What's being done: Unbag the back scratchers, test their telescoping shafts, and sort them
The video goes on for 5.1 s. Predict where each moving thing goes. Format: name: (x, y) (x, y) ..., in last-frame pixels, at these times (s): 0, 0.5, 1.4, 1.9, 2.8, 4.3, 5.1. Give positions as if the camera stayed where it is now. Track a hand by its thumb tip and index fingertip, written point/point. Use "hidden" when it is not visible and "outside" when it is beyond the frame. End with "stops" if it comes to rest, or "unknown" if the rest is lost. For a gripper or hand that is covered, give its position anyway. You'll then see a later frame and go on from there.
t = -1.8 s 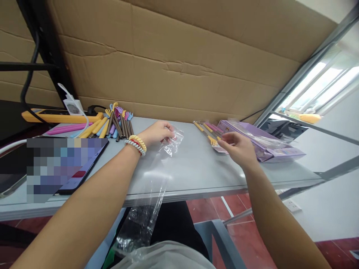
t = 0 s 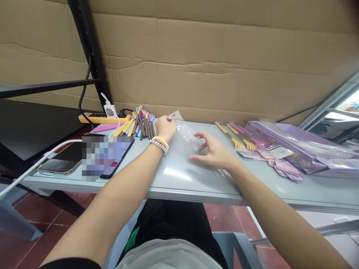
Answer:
clear plastic sleeve: (196, 142) (210, 126) (295, 139) (302, 136) (302, 136) hidden hidden
yellow telescoping back scratcher: (230, 136) (230, 136) (230, 136) (230, 136) (229, 136) (193, 139) (178, 117)
yellow handle grip: (222, 129) (222, 129) (222, 129) (222, 129) (222, 129) (177, 145) (188, 131)
clear plastic sleeve: (232, 139) (232, 139) (232, 139) (232, 139) (231, 137) (197, 138) (176, 115)
small purple label card: (247, 154) (247, 154) (247, 154) (247, 154) hidden hidden (158, 95)
left hand: (173, 122)/(175, 125) (170, 110)/(161, 111) (180, 129)/(179, 124) (171, 130)/(168, 128) (159, 126)/(149, 118) (194, 140)/(188, 147) (187, 125)/(187, 125)
right hand: (192, 158)/(194, 137) (221, 142)/(218, 135) (295, 141)/(303, 145) (274, 143)/(271, 143) (232, 142)/(233, 141) (218, 132)/(211, 136) (200, 140)/(199, 142)

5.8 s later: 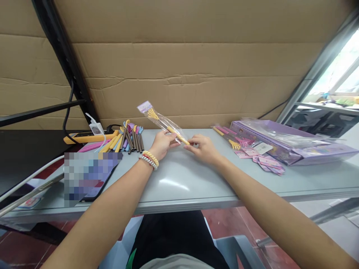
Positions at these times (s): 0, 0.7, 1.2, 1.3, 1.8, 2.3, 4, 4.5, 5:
yellow telescoping back scratcher: (167, 126) (172, 132) (191, 131) (204, 121) (222, 111) (216, 128) (215, 126) (188, 124) (193, 125)
yellow handle grip: (181, 138) (185, 139) (206, 132) (218, 126) (219, 122) (198, 138) (137, 127) (119, 123) (120, 123)
clear plastic sleeve: (164, 124) (163, 128) (159, 129) (155, 122) (187, 157) stops
small purple label card: (144, 107) (140, 114) (123, 124) (127, 127) (161, 133) (158, 138) stops
left hand: (177, 133)/(175, 132) (158, 121)/(159, 125) (141, 124)/(141, 124) (144, 124)/(143, 125) (170, 144)/(163, 141) (183, 141)/(183, 139) (156, 128)/(157, 129) (136, 123)/(136, 124) (137, 121)/(126, 117)
right hand: (185, 146)/(186, 147) (192, 145)/(193, 150) (213, 132)/(213, 137) (223, 125)/(222, 131) (216, 128)/(215, 128) (189, 146)/(188, 144) (339, 111)/(336, 120) (273, 117)/(276, 118) (278, 120)/(271, 119)

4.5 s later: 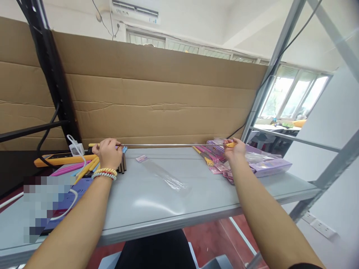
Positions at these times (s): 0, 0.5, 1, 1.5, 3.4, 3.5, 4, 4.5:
yellow telescoping back scratcher: (168, 145) (173, 146) (173, 150) (174, 153) (211, 145) (201, 146) (190, 154) (189, 154)
yellow handle grip: (103, 145) (104, 145) (133, 154) (156, 155) hidden (141, 148) (151, 157) (153, 156)
left hand: (121, 145)/(121, 145) (121, 143)/(112, 139) (146, 153)/(144, 150) (163, 156)/(162, 155) unknown
right hand: (232, 139)/(234, 140) (237, 141)/(231, 140) (208, 135)/(203, 138) (182, 151)/(183, 143) (216, 140)/(216, 142) (202, 141)/(204, 141) (186, 150)/(186, 146) (184, 150)/(185, 146)

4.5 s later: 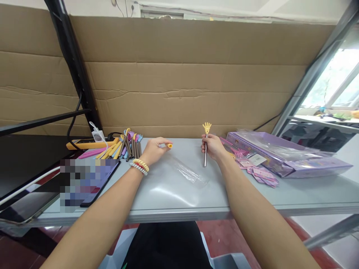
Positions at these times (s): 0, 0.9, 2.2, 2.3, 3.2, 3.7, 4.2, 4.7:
yellow telescoping back scratcher: (206, 145) (201, 147) (188, 151) (188, 149) (185, 147) (193, 138) (197, 144) (141, 127)
clear plastic sleeve: (184, 170) (184, 170) (181, 156) (181, 157) (177, 161) (166, 164) stops
small purple label card: (156, 147) (156, 147) (166, 139) (168, 140) (169, 143) stops
left hand: (170, 147)/(172, 145) (120, 144)/(115, 142) (171, 149)/(167, 145) (170, 147)/(166, 145) (174, 158)/(173, 151) (184, 156)/(180, 160) (180, 156)/(179, 161) (143, 140)/(142, 141)
right hand: (201, 141)/(202, 137) (195, 143)/(195, 139) (180, 160)/(186, 153) (180, 157)/(187, 151) (180, 143)/(184, 147) (195, 131)/(192, 133) (222, 126)/(195, 136) (196, 128)/(187, 137)

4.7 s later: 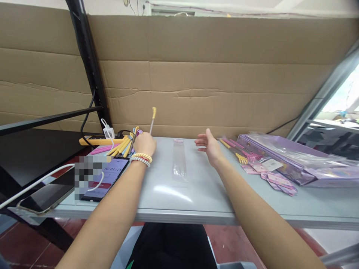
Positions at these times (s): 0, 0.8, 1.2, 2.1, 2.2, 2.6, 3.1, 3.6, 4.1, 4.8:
yellow telescoping back scratcher: (152, 126) (134, 137) (136, 137) (135, 139) (135, 139) (135, 139) hidden hidden hidden hidden
clear plastic sleeve: (179, 161) (179, 161) (179, 161) (187, 160) (187, 161) (187, 162) (196, 191) (177, 202) (180, 187) (170, 199)
small purple label card: (178, 143) (178, 143) (178, 143) (181, 140) (179, 139) (180, 140) (205, 155) (191, 156) (198, 147) (269, 175)
left hand: (153, 139)/(151, 140) (140, 142)/(136, 143) (143, 143)/(139, 144) (182, 158)/(182, 155) (183, 161)/(182, 157) (185, 165)/(183, 157) (197, 174)/(198, 169) (192, 157)/(189, 142) (192, 155)/(190, 139) (187, 158)/(189, 155)
right hand: (208, 129)/(198, 137) (184, 149)/(185, 153) (183, 150)/(184, 153) (184, 165)/(185, 160) (186, 162)/(187, 157) (220, 145)/(220, 144) (206, 160)/(200, 151) (199, 154)/(194, 152) (203, 144)/(205, 147) (274, 176)/(277, 175)

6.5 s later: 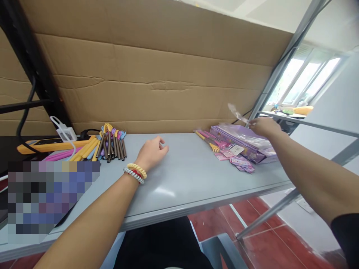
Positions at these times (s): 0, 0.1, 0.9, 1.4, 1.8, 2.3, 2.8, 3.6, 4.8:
clear plastic sleeve: (248, 123) (243, 134) (252, 137) stops
pink telescoping back scratcher: (212, 138) (212, 138) (211, 138) (174, 145) (155, 156) (159, 167) (159, 167) (166, 162) (165, 131)
clear sleeve with pink label: hidden hidden (215, 140) (178, 153) (155, 169) (153, 180) (153, 177) (154, 176) (160, 161)
left hand: (166, 147)/(164, 145) (165, 149)/(164, 148) (163, 152)/(162, 153) (160, 133)/(162, 142) (160, 144)/(150, 136) (172, 159)/(173, 154) (173, 160)/(169, 160) (173, 158)/(172, 155) unknown
right hand: (245, 126)/(249, 127) (240, 131)/(247, 133) (215, 143)/(216, 143) (176, 149)/(172, 142) (154, 152)/(158, 152) (173, 137)/(175, 135) (178, 142)/(176, 142) (184, 139)/(183, 141) (189, 129)/(189, 126)

